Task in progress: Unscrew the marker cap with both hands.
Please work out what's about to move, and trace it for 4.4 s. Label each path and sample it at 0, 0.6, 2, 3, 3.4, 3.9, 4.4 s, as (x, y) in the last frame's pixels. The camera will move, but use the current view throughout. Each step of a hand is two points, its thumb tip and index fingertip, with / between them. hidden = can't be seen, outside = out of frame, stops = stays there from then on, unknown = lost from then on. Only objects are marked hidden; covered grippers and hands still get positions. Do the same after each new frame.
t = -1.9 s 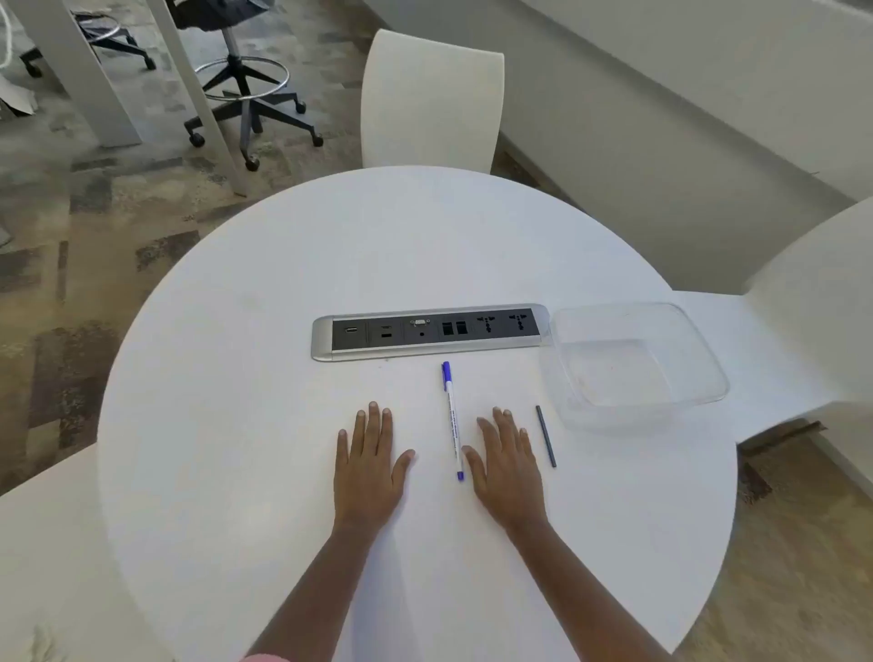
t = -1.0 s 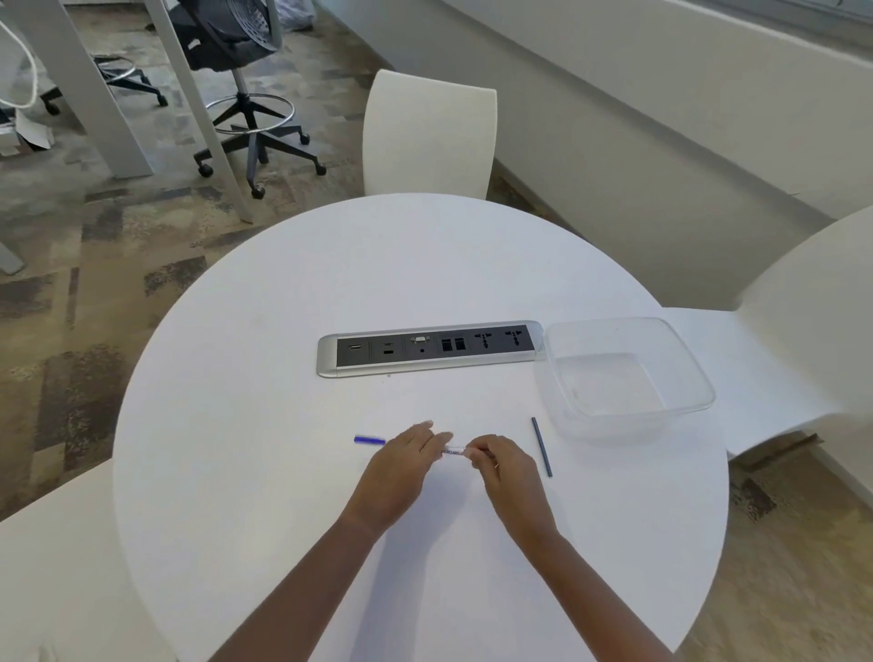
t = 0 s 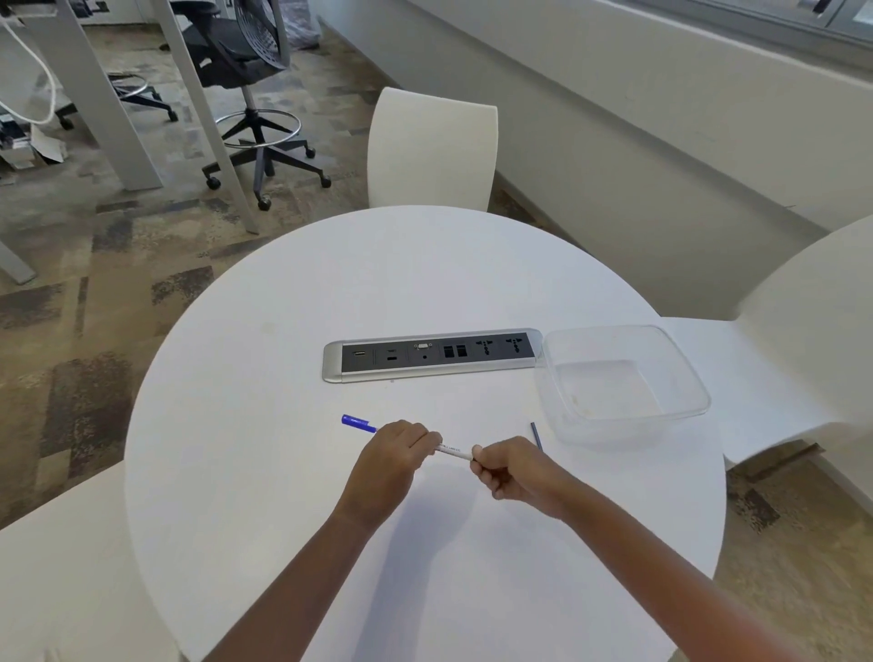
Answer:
white marker with blue cap: (408, 440) (409, 434) (411, 423) (415, 425) (413, 421) (411, 427) (404, 424)
left hand: (405, 466)/(428, 455) (409, 460)/(431, 450) (417, 446)/(435, 438) (416, 447)/(436, 440) (413, 443)/(435, 434) (409, 449)/(431, 438) (406, 446)/(426, 436)
right hand: (470, 453)/(472, 473) (481, 449)/(479, 462) (473, 444)/(479, 440) (485, 430)/(477, 462) (491, 451)/(498, 451) (484, 441)/(490, 465) (484, 455)/(495, 454)

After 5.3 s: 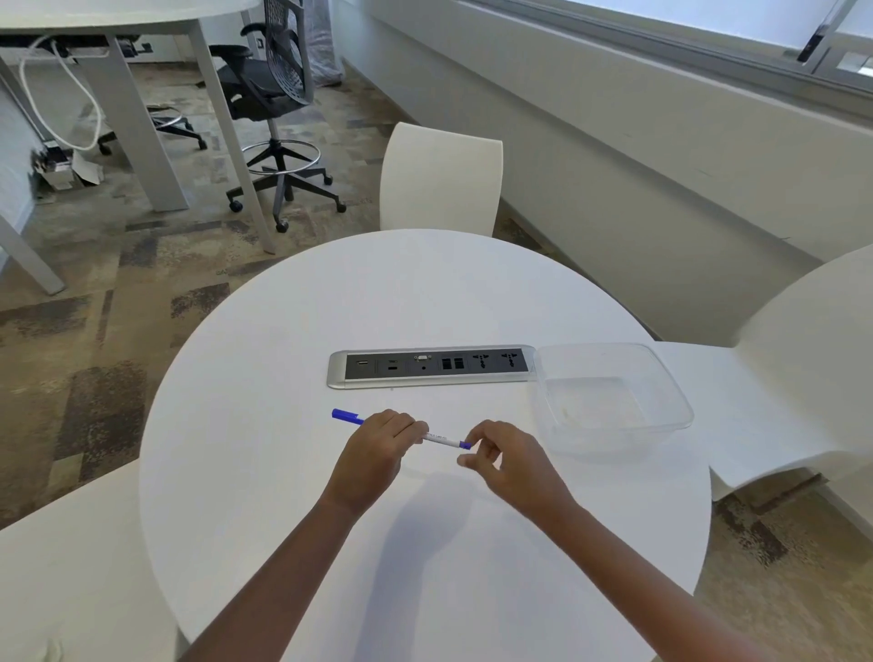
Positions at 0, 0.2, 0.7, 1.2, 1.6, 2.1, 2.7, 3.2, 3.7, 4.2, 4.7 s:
right hand: (461, 453)/(466, 450) (469, 466)/(480, 462) (465, 446)/(480, 471) (468, 456)/(475, 453) (467, 441)/(478, 476) (469, 446)/(474, 448) (471, 435)/(471, 464) (472, 443)/(476, 477) (466, 451)/(472, 450) (474, 433)/(480, 474) (464, 453)/(465, 448)

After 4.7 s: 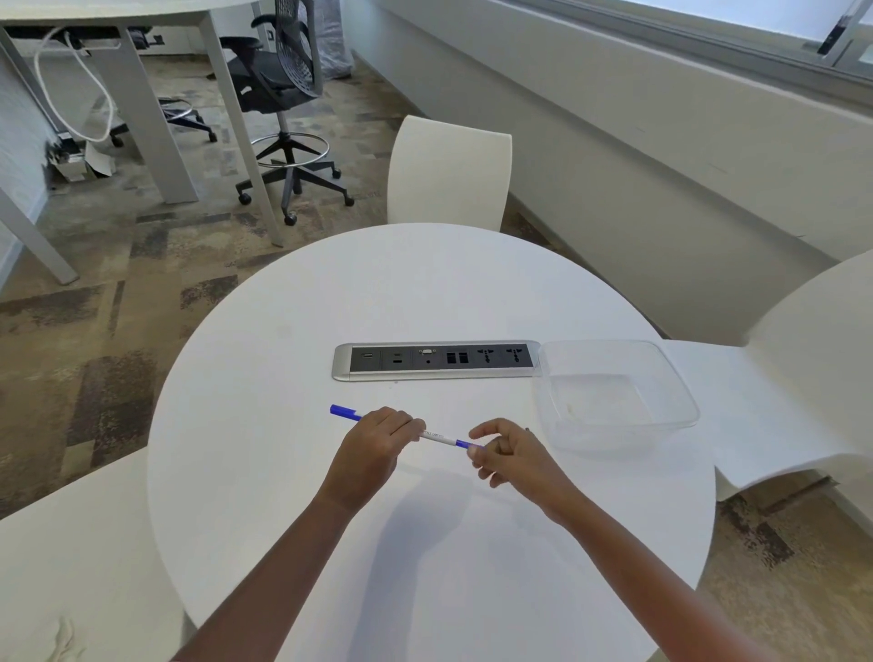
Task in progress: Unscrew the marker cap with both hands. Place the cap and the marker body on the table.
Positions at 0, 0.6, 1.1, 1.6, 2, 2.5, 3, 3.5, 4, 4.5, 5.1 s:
white marker with blue cap: (394, 426) (387, 426) (386, 426) (391, 428) (428, 439) (480, 422) (464, 431) (463, 437) (481, 395) (465, 405) (440, 465)
small blue end cap: (467, 445) (478, 439) (486, 447) (484, 448) (495, 444) stops
black ink cartridge: hidden hidden hidden hidden hidden hidden hidden hidden (431, 429) (452, 423) (452, 423)
left hand: (397, 446)/(414, 438) (388, 446)/(407, 439) (388, 444)/(406, 440) (392, 449)/(409, 443) (412, 459)/(435, 459) (410, 453)/(398, 415) (403, 457)/(388, 463) (400, 473)/(389, 453) stops
right hand: (466, 447)/(468, 441) (494, 434)/(485, 458) (499, 455)/(499, 462) (485, 451)/(489, 455) (441, 455)/(435, 465) (461, 444)/(459, 440) (454, 438)/(451, 433) (457, 440)/(455, 438) (474, 396)/(469, 391) (454, 401)/(461, 389) (431, 453)/(442, 446)

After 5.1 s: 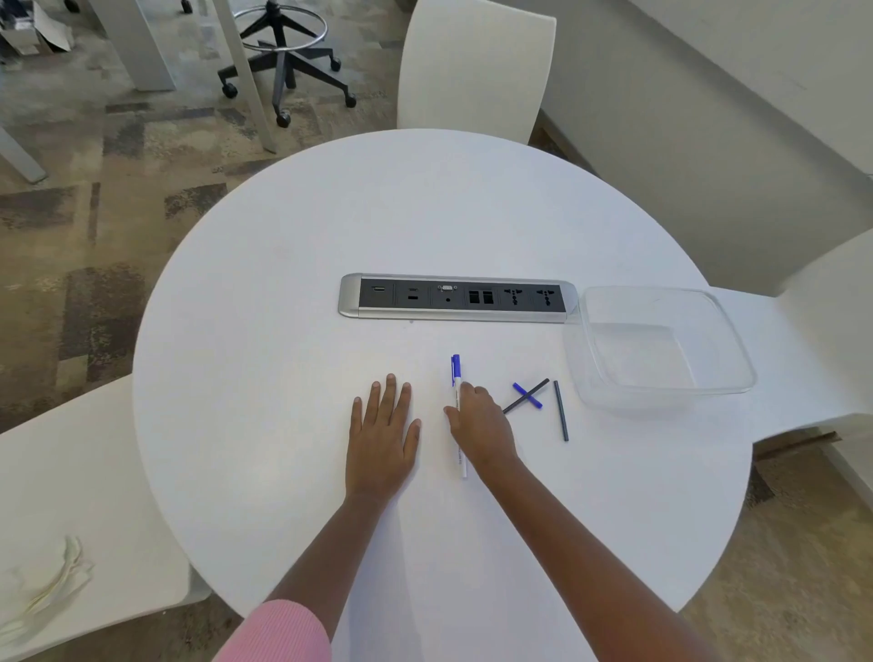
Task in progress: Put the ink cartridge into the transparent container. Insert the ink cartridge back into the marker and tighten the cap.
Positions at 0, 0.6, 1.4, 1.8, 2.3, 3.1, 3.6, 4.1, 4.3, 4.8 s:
white marker with blue cap: (460, 416) (458, 418) (458, 418) (458, 418) (458, 418) (458, 418) (460, 410) (449, 402) (434, 399) (423, 390)
black ink cartridge: (527, 396) (522, 403) (624, 325) (655, 352) (654, 370) stops
left hand: (412, 425)/(402, 394) (413, 423)/(402, 395) (414, 422)/(401, 398) (420, 416)/(406, 395) (426, 412)/(407, 388) (418, 412)/(410, 376) (418, 404)/(418, 387) (452, 398)/(467, 406) (439, 396)/(445, 400) (429, 381)/(433, 387)
right hand: (450, 404)/(462, 396) (546, 414)/(518, 397) (621, 330)/(614, 324) (665, 350)/(649, 351) (665, 351)/(645, 350) (477, 402)/(482, 404) (470, 428)/(470, 418) (482, 408)/(476, 414) (551, 412)/(545, 406) (575, 426)/(571, 415)

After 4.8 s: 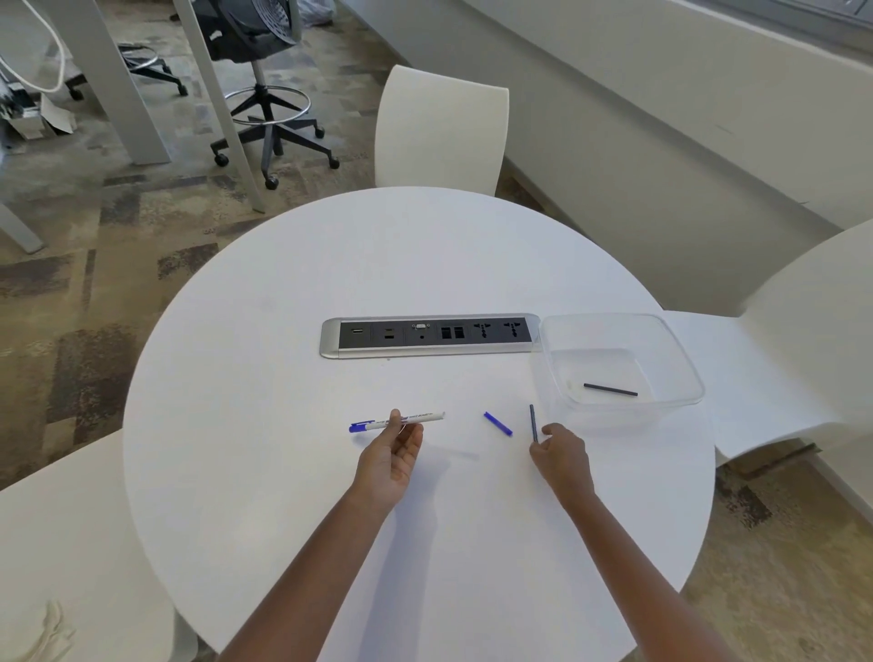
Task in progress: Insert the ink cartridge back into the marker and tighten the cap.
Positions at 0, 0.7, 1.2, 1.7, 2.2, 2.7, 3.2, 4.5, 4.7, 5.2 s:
white marker with blue cap: (397, 422) (415, 428) (414, 427) (409, 417) (400, 417) (395, 421) (392, 419) (398, 408) stops
small blue end cap: (498, 423) (498, 423) (498, 423) (498, 423) (495, 427) (463, 397) (466, 403) stops
dark blue ink cartridge: (533, 426) (494, 388) (488, 389) hidden hidden hidden hidden hidden hidden hidden
left hand: (402, 413)/(405, 418) (413, 422)/(426, 424) (417, 418)/(429, 422) (414, 408)/(419, 413) (407, 409)/(413, 412) (399, 414)/(408, 417) (401, 412)/(406, 415) (405, 404)/(412, 405) stops
right hand: (545, 449)/(542, 439) (473, 395)/(470, 390) (467, 401)/(461, 395) (527, 412)/(516, 408) (518, 432)/(509, 431) (483, 408)/(474, 401) (484, 405)/(474, 399) (476, 403)/(473, 405) (479, 408)/(475, 411) (477, 404)/(472, 415)

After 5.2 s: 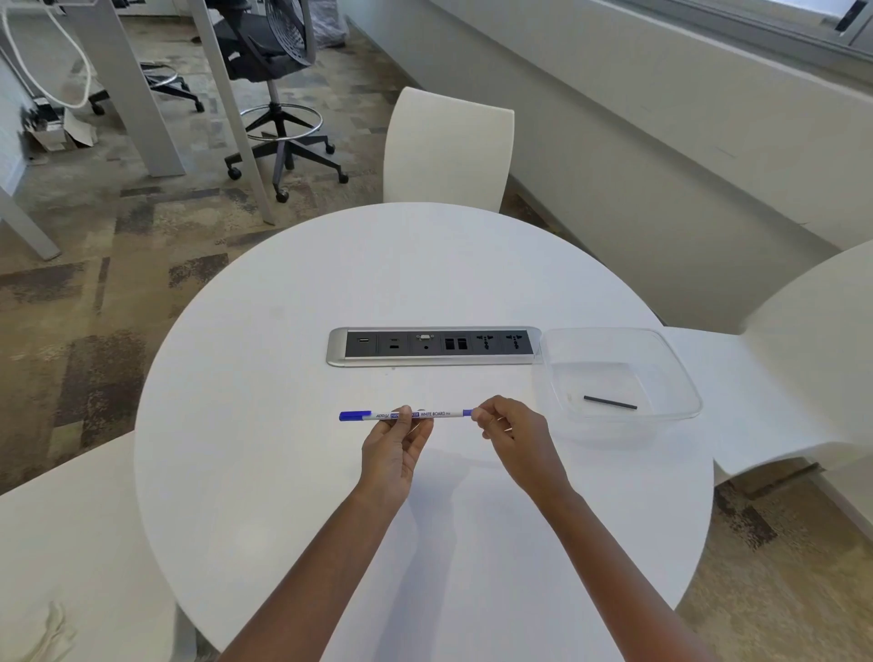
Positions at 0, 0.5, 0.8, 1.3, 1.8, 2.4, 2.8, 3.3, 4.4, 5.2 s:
right hand: (479, 411)/(473, 421) (479, 413)/(473, 429) (471, 419)/(470, 423) (478, 415)/(468, 435) (479, 420)/(476, 434) (478, 423)/(473, 429) (478, 410)/(474, 445) (479, 420)/(481, 445) (475, 414)/(467, 442) (473, 422)/(489, 446)

